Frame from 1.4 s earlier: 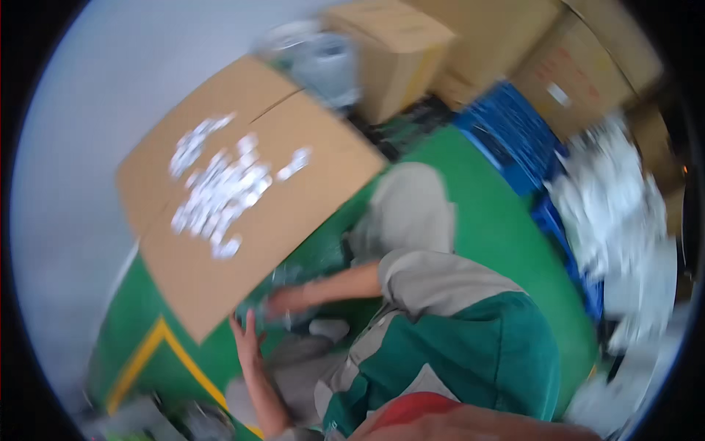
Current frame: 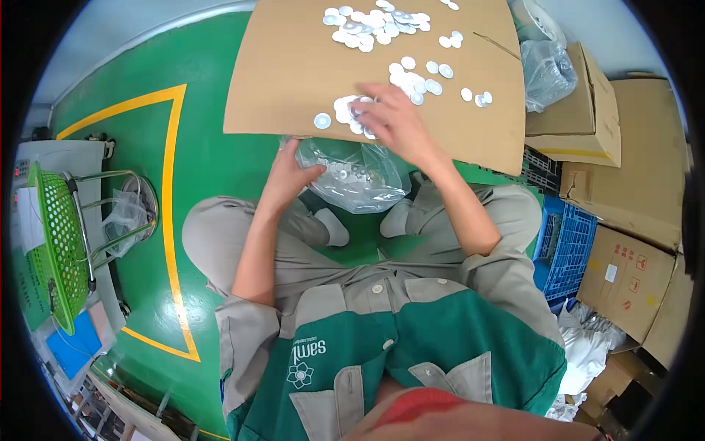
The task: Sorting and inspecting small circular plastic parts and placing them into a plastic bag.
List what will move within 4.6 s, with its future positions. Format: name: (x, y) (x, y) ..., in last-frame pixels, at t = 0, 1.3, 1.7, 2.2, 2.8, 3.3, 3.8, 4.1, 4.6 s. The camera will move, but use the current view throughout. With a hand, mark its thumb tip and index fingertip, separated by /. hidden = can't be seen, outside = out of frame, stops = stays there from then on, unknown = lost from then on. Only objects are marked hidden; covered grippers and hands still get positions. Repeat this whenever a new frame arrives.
clear plastic bag: (352, 174) (358, 163) (358, 166) (355, 163) (347, 178) (355, 173) (342, 176) (342, 178) (340, 183)
left hand: (323, 168)/(310, 135) (337, 154)/(325, 125) (338, 156)/(326, 125) (334, 153)/(322, 123) (319, 157)/(306, 128) (319, 164)/(307, 136) (309, 156)/(300, 136) (305, 157)/(296, 136) (322, 163)/(321, 154)
right hand: (368, 115)/(360, 99) (382, 106)/(378, 82) (384, 106)/(380, 85) (382, 103)/(376, 85) (346, 147)/(333, 134) (346, 127)/(338, 104) (356, 159)/(345, 148) (352, 154)/(339, 142) (346, 161)/(338, 154)

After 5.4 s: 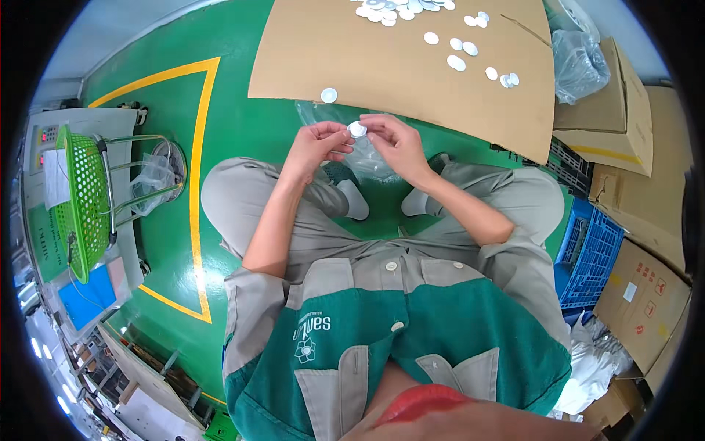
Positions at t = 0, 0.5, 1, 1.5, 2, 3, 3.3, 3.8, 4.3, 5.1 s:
clear plastic bag: (359, 154) (359, 154) (366, 144) (387, 150) (387, 150) (387, 150) (387, 150) (387, 150) (387, 150) (381, 147)
small white plastic disc: hidden hidden hidden hidden (484, 75) (464, 65) (462, 79) (456, 85) (451, 76) (370, 97)
left hand: (347, 132)/(350, 134) (339, 131)/(341, 133) (332, 110)/(338, 98) (352, 114)/(354, 106) (419, 49)/(421, 38) (457, 65)/(459, 58) (454, 82)/(464, 83) (448, 85)/(454, 86) (447, 86)/(447, 73) (346, 131)/(341, 113)
right hand: (369, 135)/(363, 125) (364, 134)/(363, 123) (398, 154)/(382, 147) (448, 64)/(449, 51) (500, 66)/(497, 57) (476, 72)/(477, 64) (482, 82)/(485, 77) (477, 82)/(470, 71) (462, 81)/(456, 73) (382, 103)/(375, 90)

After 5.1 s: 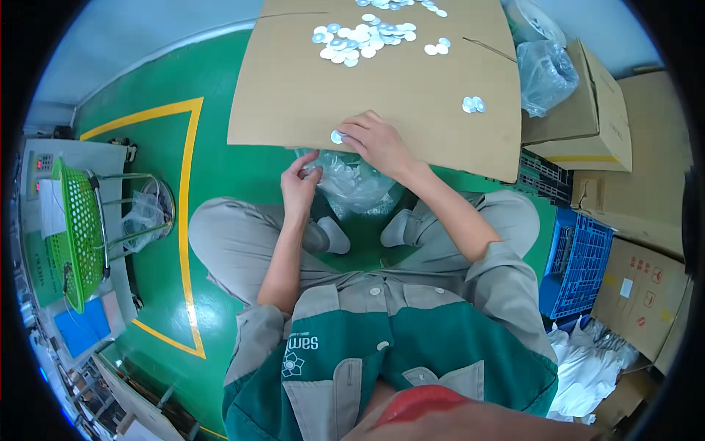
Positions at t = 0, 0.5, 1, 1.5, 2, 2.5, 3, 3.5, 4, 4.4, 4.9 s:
clear plastic bag: (352, 184) (347, 180) (339, 175) stops
left hand: (320, 170)/(314, 153) (313, 179)/(305, 153) (287, 154)/(284, 142) (343, 65)/(344, 54) (344, 75)/(348, 64) (347, 83)/(356, 75) (368, 73)/(375, 55) (343, 82)/(340, 77) (347, 88)/(345, 78) (310, 91)/(310, 80) (315, 99)/(318, 86)
right hand: (349, 141)/(342, 130) (344, 93)/(337, 80) (382, 59)/(383, 56) (403, 57)/(396, 53) (374, 87)/(379, 78) (438, 83)/(441, 79) (410, 73)/(404, 64) (405, 75)/(402, 61) (370, 88)/(363, 76) (361, 89)/(356, 77) (369, 94)/(362, 78)

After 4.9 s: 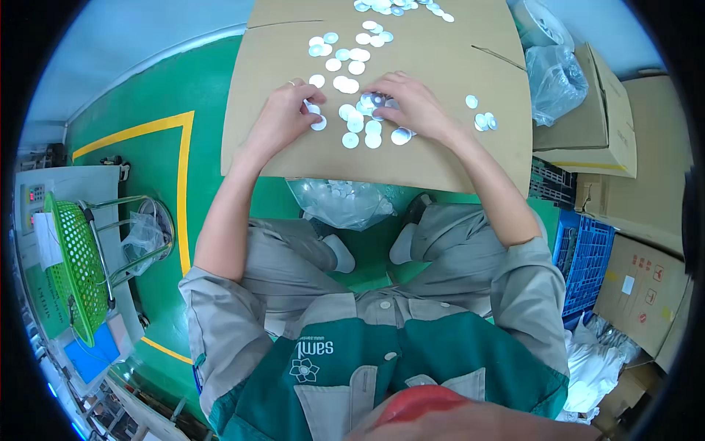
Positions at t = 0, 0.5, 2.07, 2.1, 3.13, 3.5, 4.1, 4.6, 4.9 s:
small white plastic disc: hidden (370, 81) (364, 89) (365, 90) (504, 101) stops
left hand: (317, 118)/(320, 104) (347, 96)/(347, 85) (356, 87)/(359, 88) (356, 87)/(359, 89) (346, 137)/(347, 118) (327, 118)/(321, 116) (318, 189)/(308, 173) stops
right hand: (376, 111)/(368, 93) (379, 83)/(381, 82) (372, 96)/(371, 89) (372, 96)/(371, 90) (383, 134)/(377, 114) (385, 93)/(381, 80) (325, 65)/(316, 55) (349, 87)/(343, 74) (328, 98)/(316, 87)

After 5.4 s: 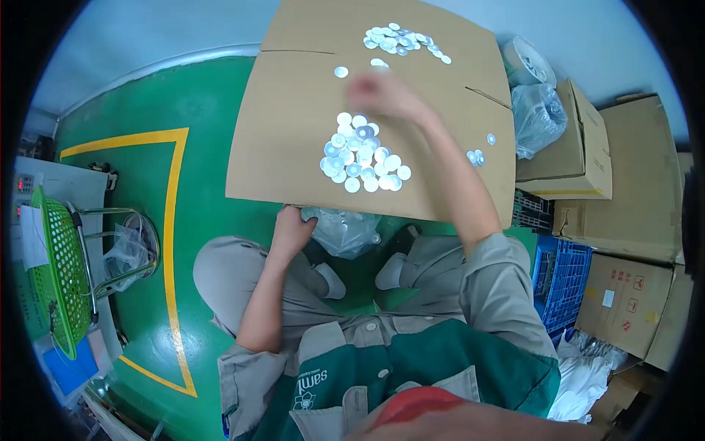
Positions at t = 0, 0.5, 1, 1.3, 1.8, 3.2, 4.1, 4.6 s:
left hand: (317, 220)/(310, 203) (316, 223)/(310, 204) (325, 230)/(315, 195) (324, 231)/(315, 197) (318, 232)/(309, 190) (312, 231)/(304, 196) (310, 235)/(305, 218) (312, 233)/(310, 217)
right hand: (359, 100)/(361, 93) (371, 130)/(365, 122) (366, 195)/(358, 182) (350, 237)/(340, 225) (398, 200)/(404, 182) (325, 229)/(321, 219) (378, 64)/(377, 59) (383, 111)/(379, 95)

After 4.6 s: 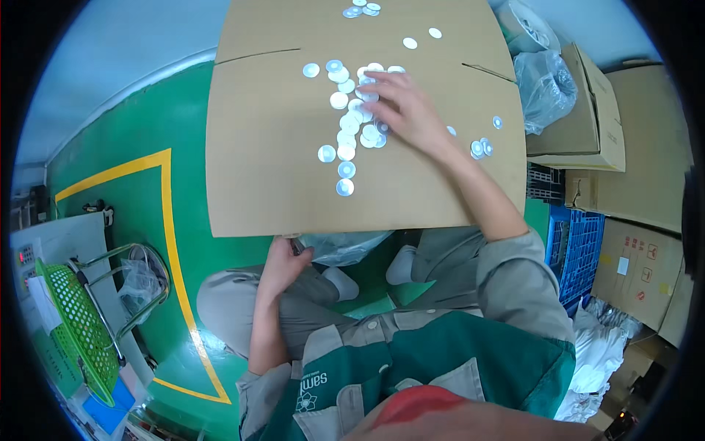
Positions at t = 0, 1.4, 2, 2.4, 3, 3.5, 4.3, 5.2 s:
clear plastic bag: (342, 247) (345, 242) (342, 245) (345, 242) (359, 250) (359, 250) (359, 250) (355, 238)
pair of white plastic discs: hidden hidden (379, 162) (351, 178) (335, 236) (303, 288) (333, 240) hidden
left hand: (311, 250)/(307, 232) (311, 248)/(300, 216) (310, 249)/(299, 218) (311, 243)/(302, 212) (311, 273)/(309, 241) (284, 307)/(287, 287) (339, 233)/(338, 230) (333, 234)/(336, 220)
right hand: (365, 109)/(358, 90) (373, 129)/(366, 113) (389, 163)/(391, 154) (369, 180)/(364, 169) (360, 248)/(334, 216) (336, 287)/(317, 266) (392, 237)/(394, 227) (393, 239)/(391, 226)

